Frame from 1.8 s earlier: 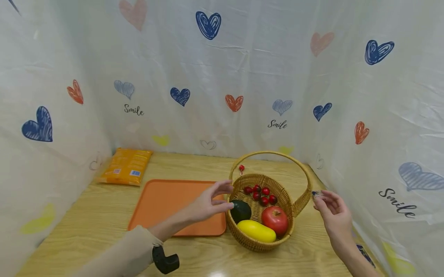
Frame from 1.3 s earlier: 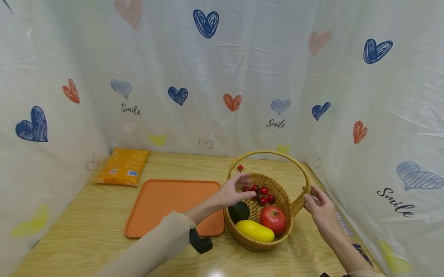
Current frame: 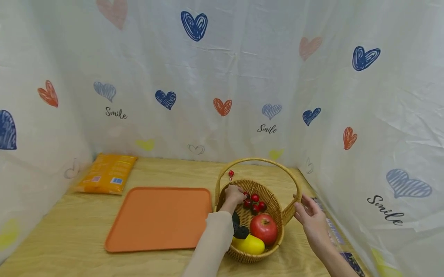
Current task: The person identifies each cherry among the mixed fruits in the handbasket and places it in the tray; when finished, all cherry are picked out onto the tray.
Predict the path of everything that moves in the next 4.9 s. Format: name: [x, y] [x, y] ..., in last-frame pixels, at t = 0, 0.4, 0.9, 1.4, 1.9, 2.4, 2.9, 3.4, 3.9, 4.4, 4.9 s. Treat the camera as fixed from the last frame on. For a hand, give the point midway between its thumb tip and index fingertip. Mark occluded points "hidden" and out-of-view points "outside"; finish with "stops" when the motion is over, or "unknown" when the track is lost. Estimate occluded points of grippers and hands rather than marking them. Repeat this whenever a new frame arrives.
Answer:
red cherry: hidden hidden hidden [234, 208] [193, 192] [196, 194] [195, 197] stops
left hand: [244, 196] [244, 193] [255, 202] [236, 208] [194, 192] [198, 194] [199, 194] [209, 188] [235, 198] [251, 189] [251, 188]

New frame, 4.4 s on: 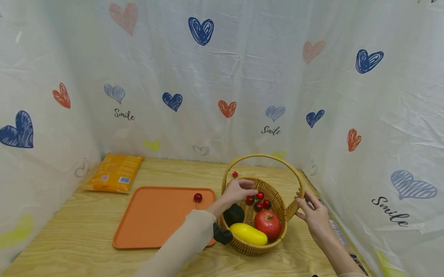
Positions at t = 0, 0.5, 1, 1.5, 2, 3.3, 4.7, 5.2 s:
dark red cherry: [250, 200] [250, 200] hidden hidden hidden [181, 183] [176, 198] [176, 198]
left hand: [255, 189] [256, 189] [255, 197] [253, 203] [260, 196] [182, 178] [172, 188] [192, 186]

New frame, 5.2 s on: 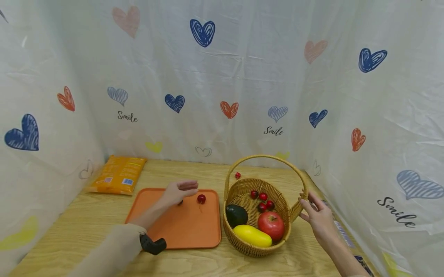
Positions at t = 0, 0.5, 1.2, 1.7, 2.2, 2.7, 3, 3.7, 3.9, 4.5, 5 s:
dark red cherry: [254, 194] [254, 194] [254, 194] [254, 194] [254, 194] hidden hidden hidden hidden [234, 201] [187, 190]
left hand: [195, 188] [246, 211] [259, 190] [257, 183] [257, 187] [257, 193] [259, 194] [262, 190] [263, 197] [235, 199] [186, 186]

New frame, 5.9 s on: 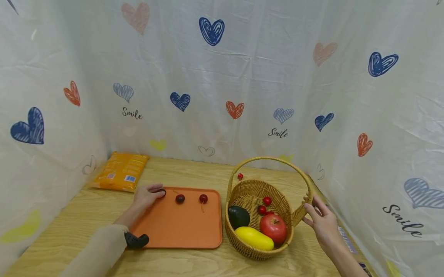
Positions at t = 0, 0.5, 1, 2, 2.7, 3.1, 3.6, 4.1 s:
left hand: [159, 190] [159, 190] [160, 178] [225, 202] [267, 211] [272, 203] [272, 191] [268, 193]

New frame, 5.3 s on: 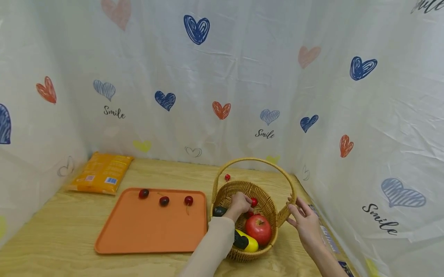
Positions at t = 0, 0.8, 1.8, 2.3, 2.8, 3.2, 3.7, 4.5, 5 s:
red cherry: hidden hidden [253, 205] [251, 214] [221, 215] [187, 213] [187, 223] [183, 228] [183, 222]
left hand: [252, 208] [253, 209] [254, 201] [253, 211] [222, 210] [188, 208] [187, 220] [185, 224] [185, 206]

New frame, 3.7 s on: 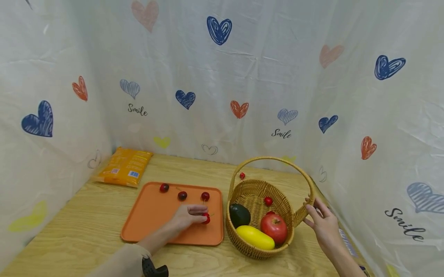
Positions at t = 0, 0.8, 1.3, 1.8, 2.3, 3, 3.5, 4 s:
left hand: [205, 215] [202, 219] [203, 201] [242, 212] [269, 207] [275, 194] [271, 201] [273, 211]

